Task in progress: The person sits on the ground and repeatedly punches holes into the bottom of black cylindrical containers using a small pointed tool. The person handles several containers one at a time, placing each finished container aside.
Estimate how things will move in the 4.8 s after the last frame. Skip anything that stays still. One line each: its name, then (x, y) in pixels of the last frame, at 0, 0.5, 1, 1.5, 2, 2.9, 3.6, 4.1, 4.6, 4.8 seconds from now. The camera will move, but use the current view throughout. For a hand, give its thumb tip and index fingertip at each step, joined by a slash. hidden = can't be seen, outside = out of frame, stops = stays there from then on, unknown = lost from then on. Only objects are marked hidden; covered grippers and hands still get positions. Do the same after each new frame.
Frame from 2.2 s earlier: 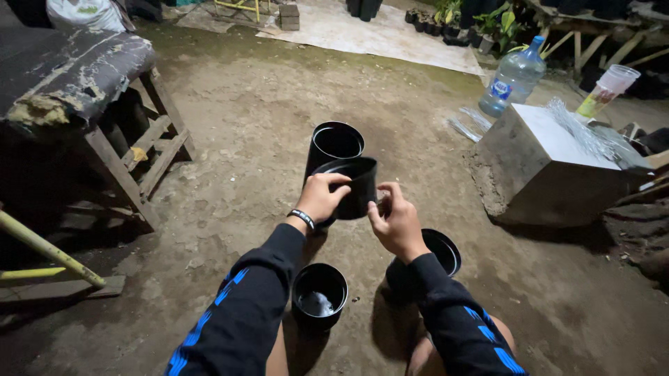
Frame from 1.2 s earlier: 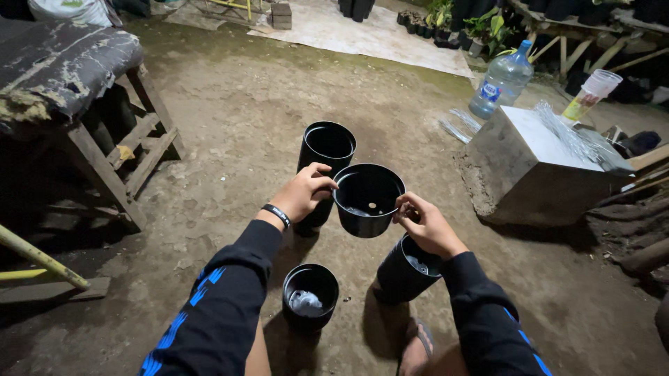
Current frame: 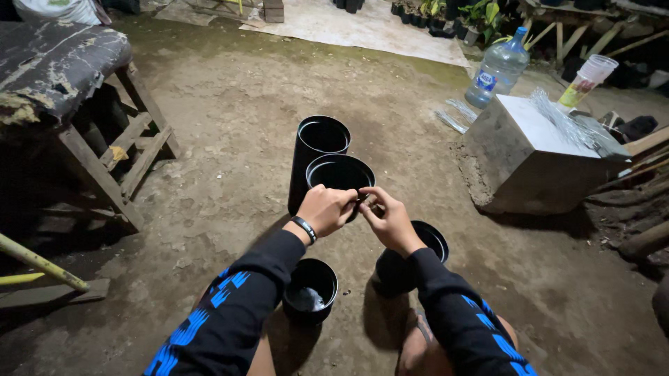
black plastic plant pot: (340, 183) (341, 186) (334, 183) (335, 177) (336, 179) (336, 163) (340, 159) (335, 161) (339, 163) (326, 158)
small pointed metal tool: (372, 206) (372, 206) (367, 201) (364, 198) (357, 196) (358, 193) (360, 189) (353, 209) (356, 204) (367, 195)
left hand: (355, 205)/(352, 201) (357, 206)/(352, 204) (352, 194)/(349, 193) (353, 193)/(349, 193) (351, 191)/(349, 188) (355, 194)/(347, 198) (357, 195)/(351, 196) (354, 196)/(349, 194) (356, 194)/(349, 196) (345, 183)/(339, 186)
right hand: (362, 208)/(363, 195) (362, 205)/(364, 200) (369, 199)/(371, 176) (358, 202)/(364, 176) (357, 200)/(359, 173) (360, 201)/(361, 183) (361, 193)/(364, 181) (357, 194)/(354, 199) (357, 198)/(358, 205) (364, 200)/(370, 196)

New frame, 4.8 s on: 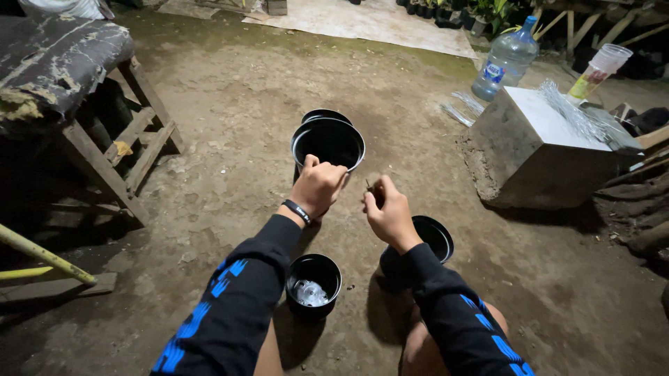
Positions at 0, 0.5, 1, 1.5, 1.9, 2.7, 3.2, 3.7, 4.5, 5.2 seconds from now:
black plastic plant pot: (328, 151) (351, 183) (360, 175) (359, 152) (363, 148) (360, 159) (360, 160) (361, 158) (351, 160) (353, 159)
small pointed metal tool: (370, 188) (378, 194) (400, 188) (377, 190) (377, 191) (381, 190) (380, 190) (381, 189) (371, 185) (367, 183)
left hand: (348, 176)/(342, 179) (352, 192)/(352, 181) (327, 185)/(333, 178) (347, 181)/(350, 176) (357, 184)/(360, 178) (360, 185)/(356, 179) (360, 186)/(356, 178) (361, 186)/(359, 179) (354, 174)/(350, 171) (357, 178)/(354, 173)
right hand: (367, 194)/(373, 189) (368, 195)/(370, 189) (391, 189)/(391, 178) (366, 190)/(367, 169) (365, 187)/(368, 177) (368, 184)/(368, 181) (369, 185)/(370, 179) (370, 185)/(371, 178) (366, 190)/(375, 161) (363, 187)/(370, 163)

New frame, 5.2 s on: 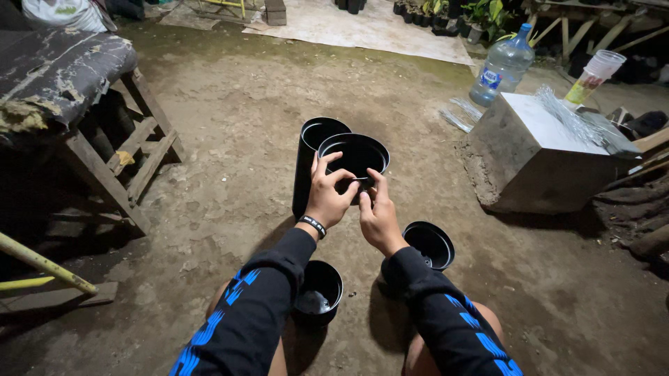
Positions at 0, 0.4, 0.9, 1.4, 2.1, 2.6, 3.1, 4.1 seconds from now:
black plastic plant pot: (353, 166) (353, 163) (354, 153) (359, 147) (354, 137) (360, 140) (345, 138) (311, 293)
black plastic plant pot: (425, 249) (425, 249) (425, 249) (425, 249) (425, 249) (425, 249) (425, 249) (434, 232)
small pointed metal tool: (367, 190) (369, 190) (369, 188) (369, 184) (364, 184) (368, 206) (368, 226) hidden
left hand: (357, 184)/(354, 180) (357, 185)/(354, 178) (359, 183)/(357, 179) (362, 183)/(362, 179) (357, 178)/(358, 174) (360, 181)/(360, 179) (348, 178)/(349, 172) (326, 315)/(326, 312)
right hand: (363, 194)/(370, 170) (362, 194)/(369, 170) (366, 189)/(371, 173) (367, 186)/(372, 177) (363, 188)/(365, 189) (367, 187)/(361, 194) (369, 209)/(366, 217) (424, 235)/(434, 232)

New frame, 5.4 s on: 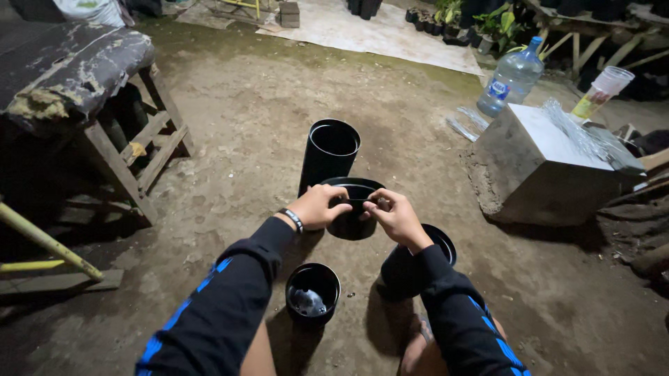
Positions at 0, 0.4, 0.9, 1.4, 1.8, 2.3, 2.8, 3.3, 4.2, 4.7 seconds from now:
black plastic plant pot: (352, 207) (357, 202) (357, 202) (359, 200) (357, 198) (356, 194) (357, 194) (356, 193) (355, 187) (358, 160)
small pointed metal tool: (371, 207) (377, 197) (365, 195) (365, 196) (366, 194) (364, 195) (365, 195) (364, 195) (366, 195) (372, 191)
left hand: (349, 210)/(345, 205) (354, 188)/(351, 188) (355, 185)/(353, 186) (355, 191)/(354, 191) (355, 188)/(354, 188) (357, 187)/(356, 185) unknown
right hand: (366, 206)/(367, 205) (370, 193)/(373, 180) (366, 200)/(372, 175) (364, 200)/(370, 176) (363, 200)/(369, 176) (365, 199)/(370, 176) (364, 199)/(369, 176) (364, 200)/(370, 176) (367, 198)/(372, 177) (371, 193)/(376, 182)

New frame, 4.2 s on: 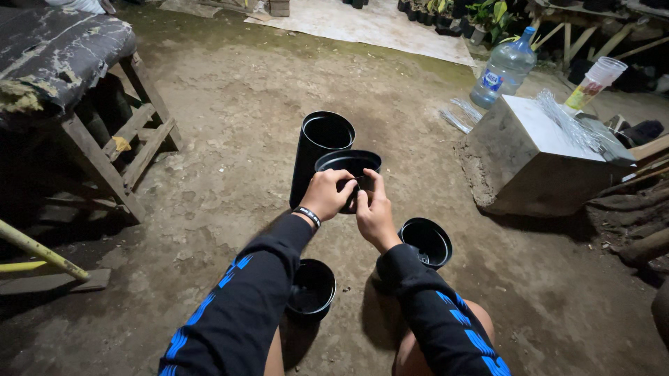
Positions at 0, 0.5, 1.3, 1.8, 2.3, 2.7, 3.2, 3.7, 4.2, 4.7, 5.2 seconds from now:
black plastic plant pot: (349, 181) (351, 153) (349, 142) (351, 141) (349, 164) (364, 177) (363, 187) (364, 194) (373, 196) (354, 182) (350, 183)
small pointed metal tool: (361, 189) (367, 185) (364, 183) (360, 194) (372, 200) (385, 194) (403, 200) (406, 201) (413, 191) (398, 193) (377, 201)
left hand: (353, 182)/(352, 178) (359, 185)/(356, 185) (356, 181)/(358, 177) (356, 184)/(353, 181) (349, 187)/(350, 185) (344, 191)/(359, 174) (322, 185)/(330, 175) (325, 197)/(330, 191) (352, 220)/(355, 217) (365, 207)/(363, 205) (363, 199)/(360, 195)
right hand: (361, 192)/(366, 170) (365, 187)/(370, 175) (363, 184)/(367, 181) (363, 184)/(359, 189) (363, 200)/(366, 186) (373, 193)/(379, 188) (391, 206)/(393, 201) (399, 209)/(397, 201) (405, 194)/(403, 179) (387, 193)/(391, 179) (367, 199)/(368, 191)

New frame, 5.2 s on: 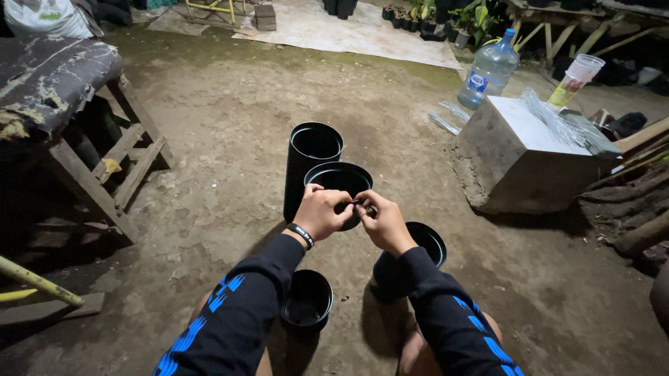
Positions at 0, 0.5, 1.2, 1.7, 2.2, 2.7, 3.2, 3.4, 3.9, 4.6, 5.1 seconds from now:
black plastic plant pot: (339, 192) (337, 193) (329, 185) (329, 183) (332, 196) (328, 168) (331, 165) (332, 165) (331, 165) (322, 170) (318, 180)
small pointed metal tool: (367, 209) (365, 209) (353, 200) (349, 199) (346, 202) (350, 196) (351, 195) (351, 194) (350, 196) (347, 194) (366, 201)
left hand: (352, 208)/(349, 204) (348, 207)/(344, 202) (341, 193)/(338, 192) (343, 196)/(338, 193) (339, 194)/(337, 192) (345, 195)/(341, 194) (345, 197)/(343, 196) (346, 197)/(343, 198) (345, 196)/(340, 198) (342, 190)/(338, 190) (331, 187)/(329, 185)
right hand: (357, 207)/(357, 199) (355, 207)/(353, 198) (350, 203)/(355, 175) (347, 203)/(354, 175) (346, 205)/(353, 175) (350, 201)/(353, 180) (350, 199)/(355, 186) (350, 198)/(354, 188) (346, 198)/(354, 181) (347, 198)/(352, 202) (359, 205)/(364, 196)

